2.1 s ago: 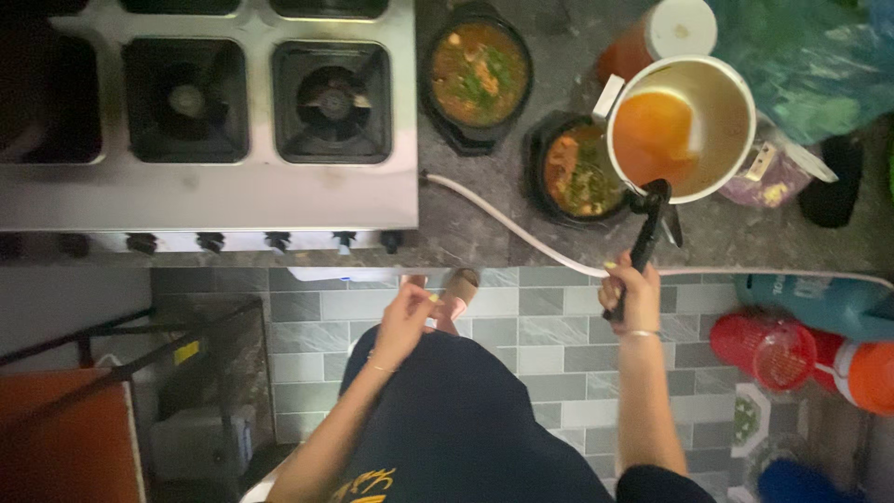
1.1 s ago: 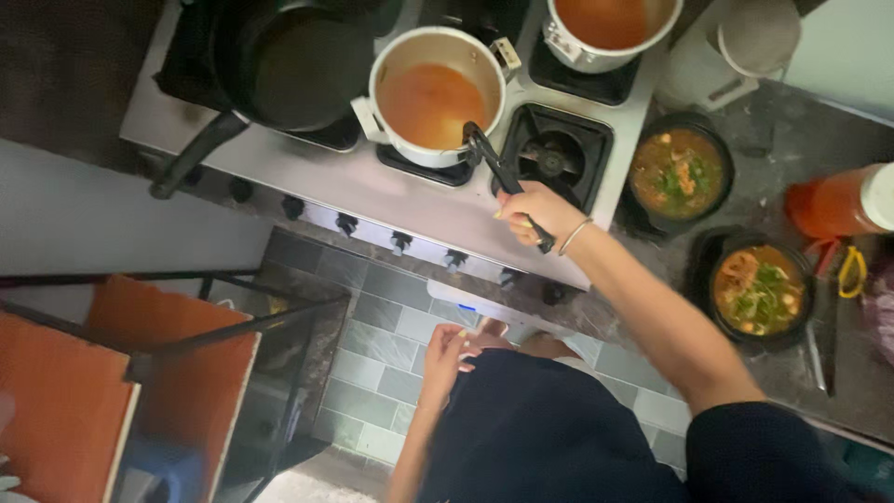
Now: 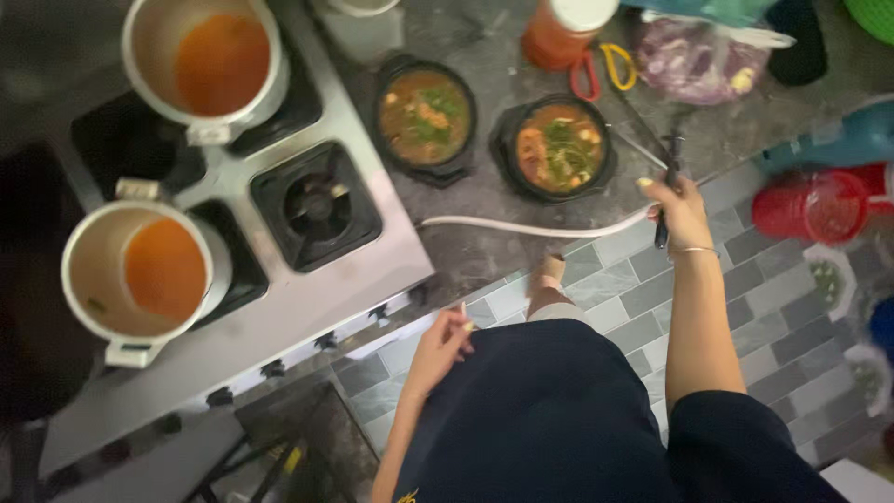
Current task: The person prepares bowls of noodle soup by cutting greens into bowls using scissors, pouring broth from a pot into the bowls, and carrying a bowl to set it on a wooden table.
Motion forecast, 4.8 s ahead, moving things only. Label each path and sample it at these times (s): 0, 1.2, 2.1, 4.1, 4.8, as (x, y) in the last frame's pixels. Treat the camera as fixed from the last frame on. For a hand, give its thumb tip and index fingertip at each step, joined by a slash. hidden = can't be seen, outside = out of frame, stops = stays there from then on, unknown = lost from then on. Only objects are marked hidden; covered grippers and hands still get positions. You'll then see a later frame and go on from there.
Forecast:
black pot gripper tongs: (669, 189) (648, 121) stops
left hand: (465, 328)/(465, 325) outside unknown
right hand: (649, 187)/(655, 182) outside outside outside (829, 152)/(810, 161)

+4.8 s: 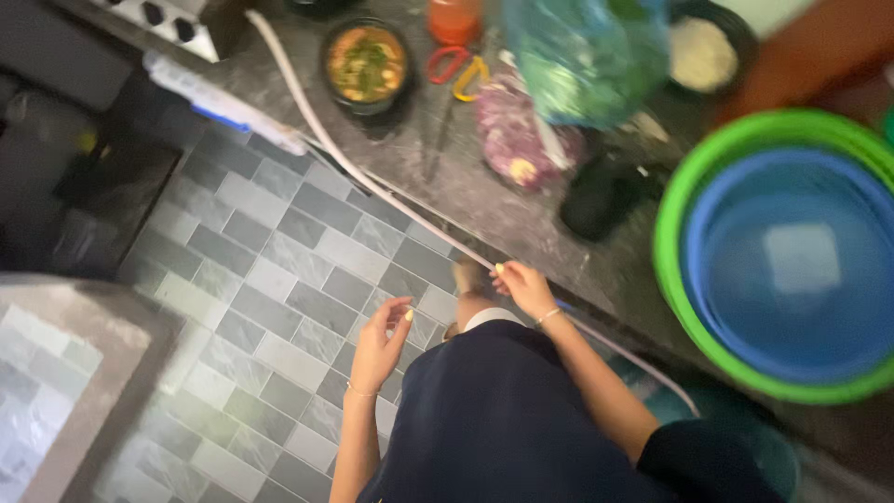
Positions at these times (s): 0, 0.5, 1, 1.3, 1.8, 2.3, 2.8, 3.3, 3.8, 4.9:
black bowl of noodle soup with shrimp: (366, 66) (366, 66) (366, 66) (381, 73) (383, 68) (378, 73) (372, 85) (346, 116) (245, 169) (145, 245)
left hand: (410, 315)/(409, 300) (306, 196)/(305, 189) (277, 86)/(283, 87) (315, 63)/(324, 62) (354, 61)/(364, 67) (350, 75)/(357, 77) (336, 94)/(342, 94) (299, 135)/(303, 134) (194, 208)/(204, 204) (123, 282)/(128, 270)
right hand: (503, 270)/(495, 273) (399, 156)/(395, 154) (412, 146)/(412, 146) (424, 151)/(427, 151) (441, 145)/(441, 146) (436, 147)/(440, 144) (443, 141)/(445, 138) (432, 135)/(432, 130) (356, 150)/(352, 144) (214, 195)/(212, 193)

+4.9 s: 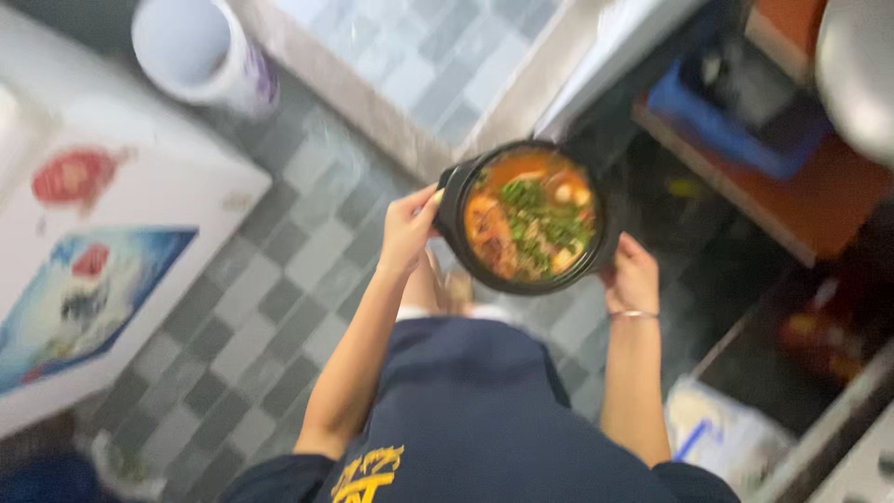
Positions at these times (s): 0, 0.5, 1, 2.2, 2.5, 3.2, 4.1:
black bowl of noodle soup with shrimp: (528, 218) (530, 201) (529, 183) (546, 244) (555, 241) (569, 238) (613, 235)
left hand: (440, 194)/(449, 182) (441, 167)/(450, 159) (436, 134)/(449, 131) (512, 147)/(522, 151) (523, 149)/(531, 153) (537, 151)/(542, 157) (557, 143)/(569, 147)
right hand: (609, 243)/(603, 232) (614, 227)/(608, 217) (612, 228)/(606, 216) (574, 328)/(581, 320) (584, 322)/(593, 314) (606, 315)/(612, 305) (685, 309)/(690, 294)

